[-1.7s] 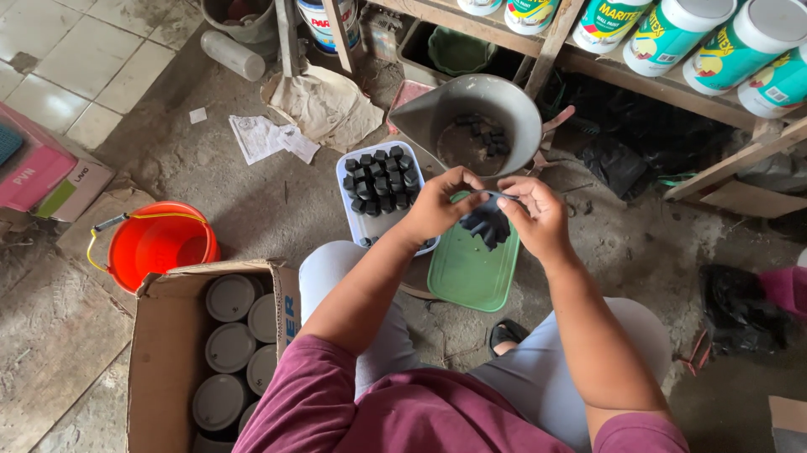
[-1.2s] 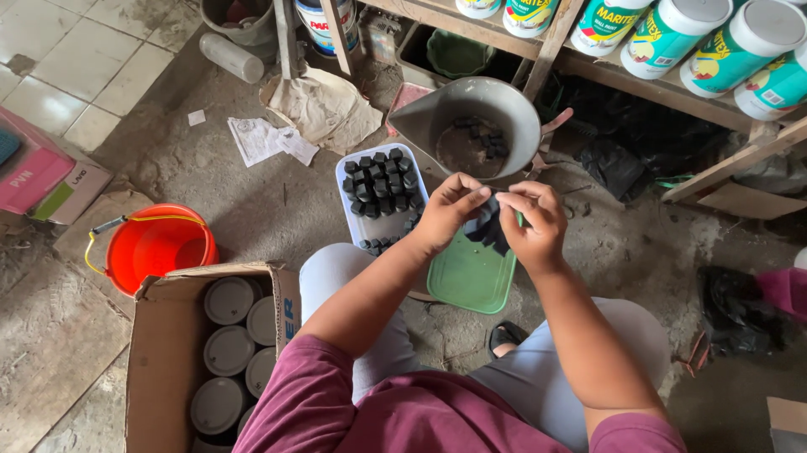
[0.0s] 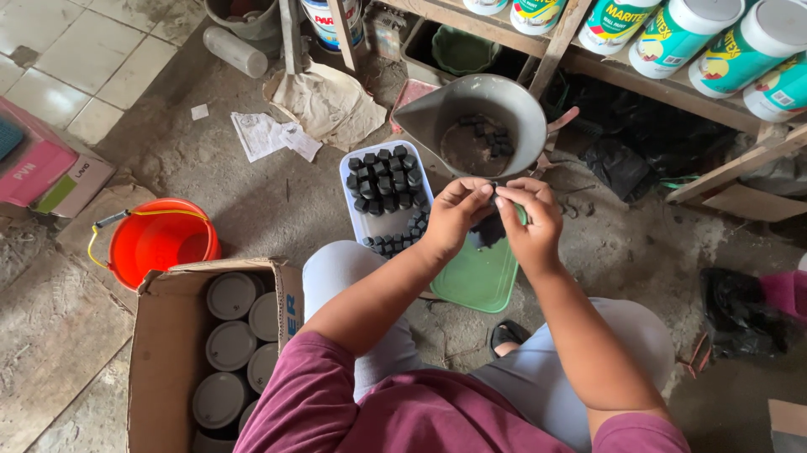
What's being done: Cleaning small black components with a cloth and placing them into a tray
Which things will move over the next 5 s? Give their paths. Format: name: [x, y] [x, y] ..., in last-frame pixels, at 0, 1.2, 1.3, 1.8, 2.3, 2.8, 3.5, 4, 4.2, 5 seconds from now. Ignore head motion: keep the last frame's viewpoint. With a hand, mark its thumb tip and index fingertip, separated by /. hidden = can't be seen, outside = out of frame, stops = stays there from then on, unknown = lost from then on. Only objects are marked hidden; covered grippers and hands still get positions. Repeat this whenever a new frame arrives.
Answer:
dark gray cloth: [489, 228] [494, 235] [494, 239] [503, 226] [491, 227] [497, 207] [543, 190] [517, 219] [509, 220] [505, 230]
small black component: hidden hidden hidden hidden hidden hidden [512, 152] [493, 179] [498, 182] [498, 190]
left hand: [488, 186]/[487, 184] [493, 195]/[494, 194] [496, 201]/[495, 196] [508, 202]/[507, 206] [482, 150]/[482, 144] [492, 158]/[492, 149] [510, 157]/[509, 144] [495, 188]/[487, 171] [500, 191]/[492, 168] [504, 202]/[500, 178]
right hand: [502, 196]/[499, 188] [502, 199]/[504, 199] [496, 201]/[502, 204] [509, 206]/[511, 194] [499, 210]/[501, 206] [495, 199]/[495, 195] [542, 169]/[550, 158] [523, 194]/[518, 188] [519, 192]/[524, 184] [514, 194]/[538, 199]

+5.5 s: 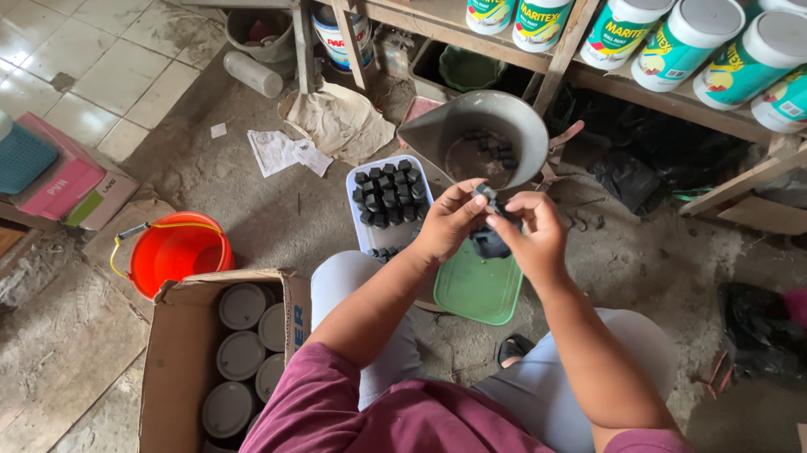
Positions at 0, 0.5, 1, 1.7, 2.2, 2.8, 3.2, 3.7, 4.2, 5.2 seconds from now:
dark gray cloth: [490, 239] [496, 247] [496, 249] [502, 227] [501, 225] [505, 231] [504, 238] [512, 232] [530, 217] [499, 249]
small black component: [485, 194] [491, 197] [485, 192] [492, 199] [496, 200] [495, 204] [494, 205] [500, 216] [500, 214] [494, 209]
left hand: [483, 199]/[484, 183] [489, 209]/[488, 182] [484, 202]/[483, 174] [489, 210]/[485, 189] [491, 213]/[491, 192] [495, 216]/[493, 192] [499, 221]/[486, 183] [502, 229]/[489, 180] [498, 228]/[494, 188] [492, 217]/[494, 195]
right hand: [491, 215]/[512, 210] [506, 203]/[511, 200] [507, 206]/[502, 203] [528, 192]/[523, 182] [521, 204]/[509, 194] [532, 197]/[518, 196] [532, 195]/[519, 190] [537, 195]/[522, 185] [551, 190]/[547, 180] [517, 198]/[517, 195]

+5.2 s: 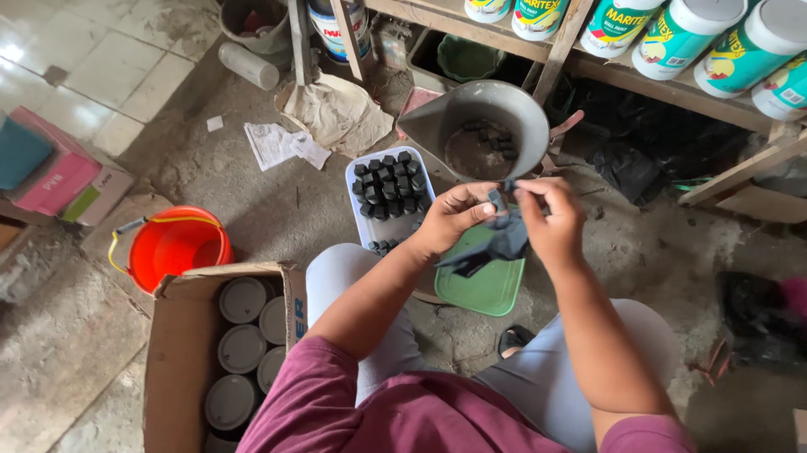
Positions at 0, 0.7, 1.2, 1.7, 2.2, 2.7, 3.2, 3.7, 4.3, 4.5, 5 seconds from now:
dark gray cloth: [501, 239] [521, 230] [492, 244] [493, 251] [514, 234] [507, 249] [500, 250] [507, 249] [514, 253] [515, 247] [504, 245]
left hand: [493, 207]/[495, 185] [491, 205]/[491, 179] [488, 207]/[486, 186] [490, 209]/[489, 182] [492, 207]/[491, 180] [497, 218]/[486, 187] [498, 225]/[484, 199] [499, 228]/[483, 203] [501, 230]/[486, 204] [500, 225]/[487, 197] [502, 221]/[487, 199]
right hand: [519, 188]/[519, 184] [522, 187]/[521, 182] [503, 194]/[502, 191] [498, 197]/[499, 193] [539, 184]/[539, 178] [508, 200]/[506, 198] [499, 209]/[500, 210] [501, 211]/[512, 201] [503, 217]/[515, 204] [514, 203]/[525, 192] [516, 194]/[517, 192]

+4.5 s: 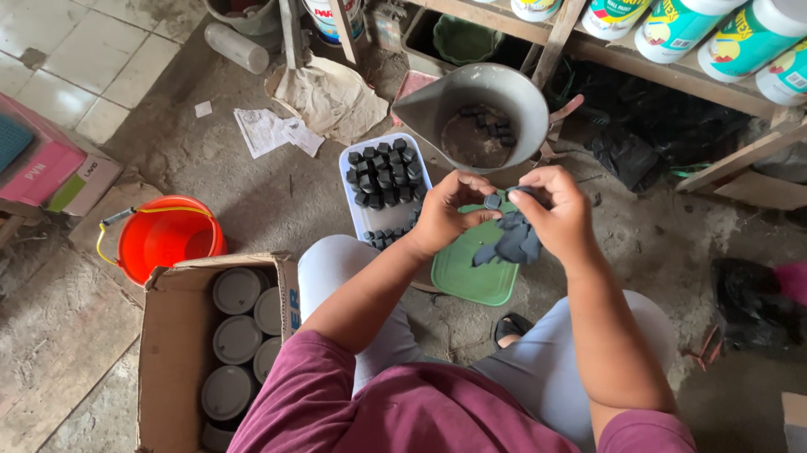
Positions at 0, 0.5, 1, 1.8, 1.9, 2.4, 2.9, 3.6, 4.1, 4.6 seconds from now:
dark gray cloth: [514, 238] [503, 235] [510, 229] [513, 236] [511, 243] [515, 241] [510, 236] [509, 218] [476, 206] [484, 215]
small black component: [492, 201] [494, 202] [494, 196] [496, 193] [499, 193] [498, 197] [495, 192] [477, 170] [474, 170] [472, 181]
left hand: [499, 215]/[485, 186] [502, 211]/[485, 189] [498, 210]/[492, 186] [483, 195]/[493, 182] [488, 202]/[497, 184] [493, 208]/[502, 192] [485, 195]/[497, 178] [472, 176]/[472, 159] [473, 181]/[469, 157] [475, 186]/[479, 166]
right hand: [514, 192]/[525, 181] [516, 183]/[517, 181] [516, 180]/[521, 178] [517, 193]/[528, 184] [511, 193]/[520, 188] [510, 196]/[518, 184] [506, 196]/[514, 187] [546, 176]/[549, 170] [487, 160]/[491, 156] [486, 177]/[495, 174]

